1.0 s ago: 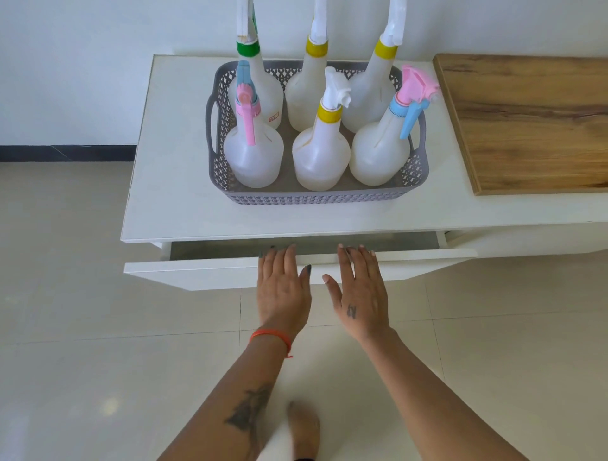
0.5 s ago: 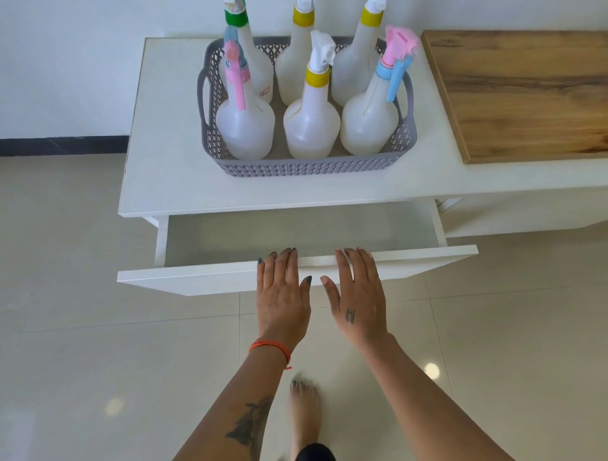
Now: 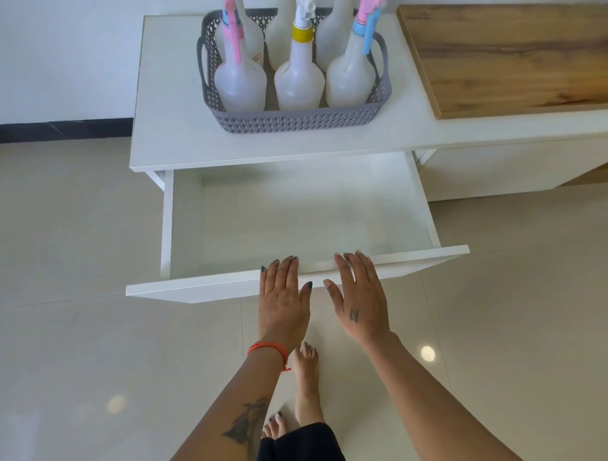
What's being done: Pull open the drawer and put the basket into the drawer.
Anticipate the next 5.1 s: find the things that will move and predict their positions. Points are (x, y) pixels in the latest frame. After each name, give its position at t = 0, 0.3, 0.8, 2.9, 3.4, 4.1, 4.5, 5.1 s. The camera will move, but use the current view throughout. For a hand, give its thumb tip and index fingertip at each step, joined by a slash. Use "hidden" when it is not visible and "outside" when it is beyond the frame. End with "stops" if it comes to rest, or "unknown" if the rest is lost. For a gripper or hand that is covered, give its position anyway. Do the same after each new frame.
white drawer: (299, 228) (299, 242) (303, 259) (310, 289) stops
gray basket of spray bottles: (295, 76) (295, 76) (295, 76) hidden hidden (304, 264) (303, 259) (304, 249)
left hand: (306, 277)/(292, 251) (315, 330)/(298, 291) (316, 377)/(308, 355) unknown
right hand: (331, 278)/(342, 258) (340, 320)/(348, 298) (344, 357)/(355, 336) unknown

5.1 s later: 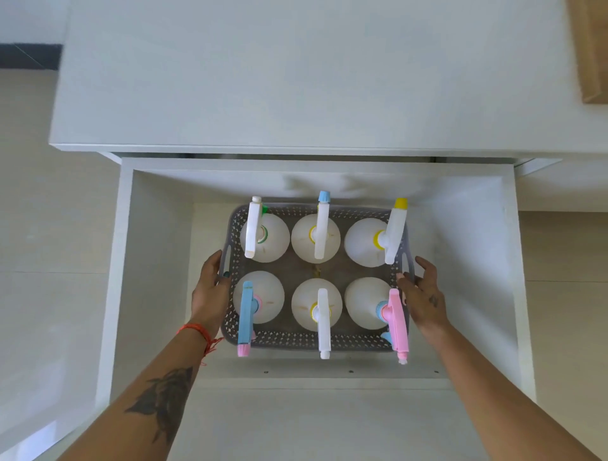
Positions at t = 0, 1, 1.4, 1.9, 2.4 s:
white drawer: (318, 304) (319, 277) (318, 260) (319, 223) (317, 190)
gray basket of spray bottles: (317, 276) (307, 316) (307, 316) (307, 316) hidden
left hand: (226, 274)/(221, 252) outside/(214, 432) (257, 434)/(212, 381) (262, 293)/(218, 246) (270, 197)/(222, 151)
right hand: (401, 275)/(416, 259) outside/(381, 429) (347, 408)/(378, 356) (344, 265)/(373, 222) (344, 169)/(380, 123)

